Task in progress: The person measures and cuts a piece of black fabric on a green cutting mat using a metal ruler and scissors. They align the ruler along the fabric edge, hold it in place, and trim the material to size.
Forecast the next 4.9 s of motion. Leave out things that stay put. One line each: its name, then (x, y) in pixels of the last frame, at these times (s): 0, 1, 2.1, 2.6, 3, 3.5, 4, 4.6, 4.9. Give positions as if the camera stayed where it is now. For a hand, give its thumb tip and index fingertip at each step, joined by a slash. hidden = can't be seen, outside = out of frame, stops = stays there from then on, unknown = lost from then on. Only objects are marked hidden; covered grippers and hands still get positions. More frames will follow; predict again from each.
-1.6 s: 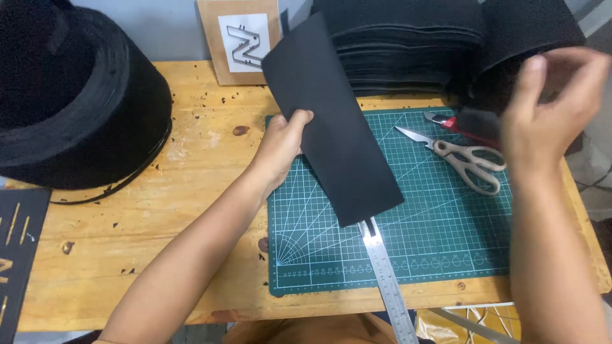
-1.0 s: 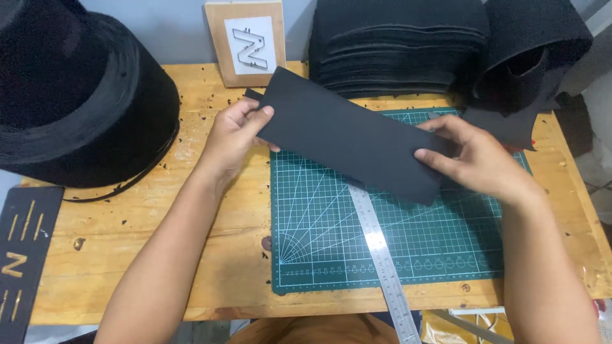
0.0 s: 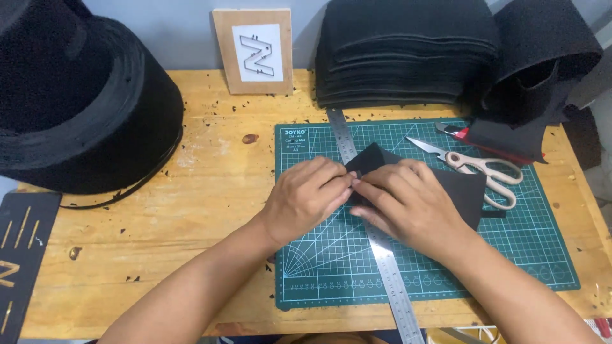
black rectangular fabric piece: (426, 191) (407, 187) (319, 147) (327, 140) (331, 145) stops
small black tape strip: (351, 127) (459, 131) hidden hidden (405, 177) (595, 116) (556, 146) (555, 152) (555, 152)
left hand: (353, 183)/(348, 183) (369, 201)/(365, 197) (384, 233)/(370, 185) (366, 186)/(371, 190) (315, 144)/(320, 147) (317, 145)/(319, 152) (321, 149)/(320, 158) (325, 152)/(327, 156) (337, 166)/(340, 163)
right hand: (350, 211)/(356, 182) (452, 124)/(451, 131) (385, 186)/(382, 191) (377, 184)/(373, 192) (412, 169)/(405, 183) (605, 120)/(595, 117) (562, 129)/(557, 138) (593, 113)/(595, 120) (497, 122)/(518, 92)

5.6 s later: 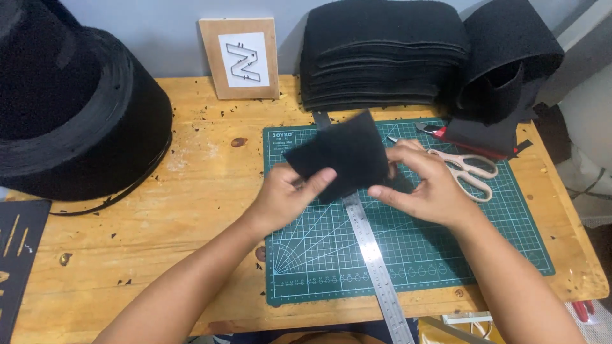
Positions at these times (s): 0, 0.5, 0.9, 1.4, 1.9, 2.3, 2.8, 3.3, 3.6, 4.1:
black rectangular fabric piece: (339, 158) (327, 129) (364, 179) (358, 216) (364, 219) (359, 227) (360, 220) (365, 226) (390, 214) (386, 204)
metal ruler: (362, 229) (362, 229) (362, 229) (362, 229) (362, 229) (361, 219) (362, 217) (354, 212) (331, 203) (278, 218)
left hand: (328, 179)/(331, 179) (282, 132)/(288, 121) (293, 138)/(299, 144) (278, 201)/(264, 197) (349, 251)/(351, 214) (344, 256)/(356, 211) (346, 246)/(350, 203) (329, 218)/(327, 179) (317, 200)/(307, 181) (286, 197)/(288, 161)
right hand: (372, 192)/(372, 164) (392, 170)/(395, 152) (410, 175)/(395, 165) (395, 201)/(397, 182) (363, 185)/(367, 169) (345, 194)/(343, 174) (349, 229)/(344, 184) (361, 226)/(347, 189) (383, 201)/(371, 178) (391, 193)/(360, 177)

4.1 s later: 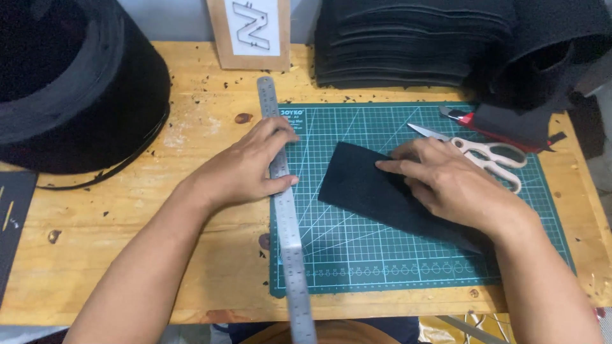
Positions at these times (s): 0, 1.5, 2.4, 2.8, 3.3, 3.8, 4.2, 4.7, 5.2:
black rectangular fabric piece: (404, 196) (374, 217) (378, 222) (377, 227) (381, 228) (380, 229) (380, 228) (378, 233) (373, 239)
metal ruler: (285, 205) (246, 198) stops
left hand: (294, 183)/(297, 142) (305, 242)/(321, 210) (294, 242)/(302, 218) (289, 219)/(306, 207) (313, 243)/(314, 222) (300, 233)/(310, 213) (293, 222)/(300, 201) (293, 227)/(292, 213) (295, 247)/(295, 216)
right hand: (410, 183)/(377, 165) (360, 236)/(351, 197) (355, 251)/(333, 223) (353, 262)/(323, 243) (350, 267)/(323, 243) (350, 262)/(324, 241) (349, 262)/(324, 241) (349, 269)/(321, 246) (344, 275)/(319, 252)

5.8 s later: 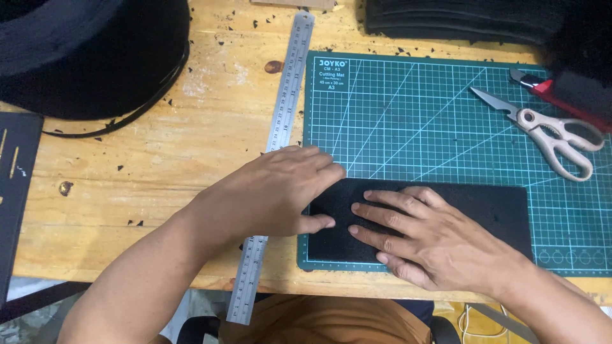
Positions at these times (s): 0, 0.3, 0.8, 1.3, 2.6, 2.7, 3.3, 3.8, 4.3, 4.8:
left hand: (332, 227)/(337, 183) (342, 249)/(349, 212) (340, 256)/(339, 220) (338, 253)/(361, 205) (328, 250)/(341, 217) (325, 252)/(340, 216) (327, 253)/(340, 216) (332, 253)/(346, 218) (324, 251)/(340, 217) (324, 254)/(328, 206)
right hand: (381, 262)/(351, 231) (382, 261)/(352, 232) (392, 258)/(368, 225) (452, 250)/(437, 203) (475, 241)/(472, 200) (473, 241)/(472, 201) (474, 241)/(472, 201) (475, 240)/(471, 201) (475, 239)/(473, 202) (481, 239)/(471, 203)

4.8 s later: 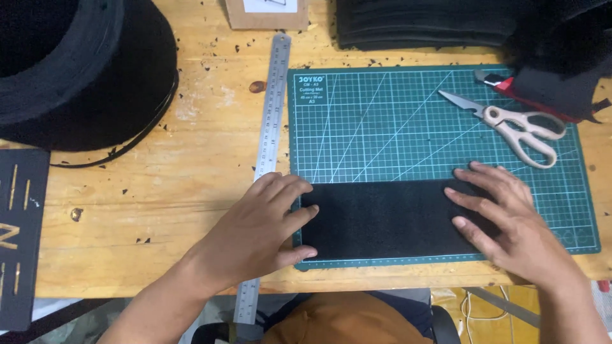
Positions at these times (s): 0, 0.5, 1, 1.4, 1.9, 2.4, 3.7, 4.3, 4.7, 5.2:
black rectangular fabric piece: (400, 220) (396, 220) (393, 220) (392, 221) (389, 221) (388, 220) (390, 220) (389, 220) (370, 184) (376, 195)
left hand: (315, 255)/(316, 210) (314, 255)/(313, 211) (299, 247)/(305, 204) (289, 230)/(299, 204) (292, 231)/(301, 204) (292, 231)/(300, 203) (291, 234)/(302, 208) (300, 237)/(303, 215) (315, 262)/(292, 242) (321, 224)/(333, 180)
right hand: (457, 229)/(446, 197) (332, 259)/(319, 220) (334, 252)/(309, 227) (332, 252)/(308, 228) (332, 253)/(308, 228) (333, 253)/(308, 228) (330, 254)/(307, 229) (330, 254)/(308, 227) (362, 211)/(357, 178) (390, 227)/(362, 202)

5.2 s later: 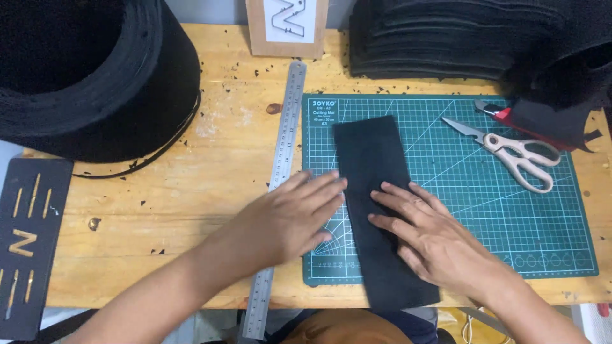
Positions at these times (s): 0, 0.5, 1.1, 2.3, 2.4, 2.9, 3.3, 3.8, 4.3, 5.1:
black rectangular fabric piece: (384, 212) (404, 197) (403, 193) (403, 199) (404, 200) (402, 192) (405, 213) (404, 224) (402, 229) (397, 236)
left hand: (332, 239)/(344, 197) (336, 208)/(348, 185) (315, 180)/(339, 162) (321, 202)/(324, 188) (321, 204)/(322, 192) (324, 211)/(328, 182) (325, 215)/(330, 195) (321, 208)/(309, 201) (316, 194)/(315, 192) (319, 204)/(316, 193)
right hand: (397, 243)/(370, 219) (397, 210)/(397, 188) (373, 194)/(387, 187) (358, 230)/(350, 190) (361, 224)/(352, 193) (375, 231)/(379, 193) (350, 244)/(340, 201) (344, 254)/(339, 220) (341, 264)/(326, 229) (337, 273)/(322, 237)

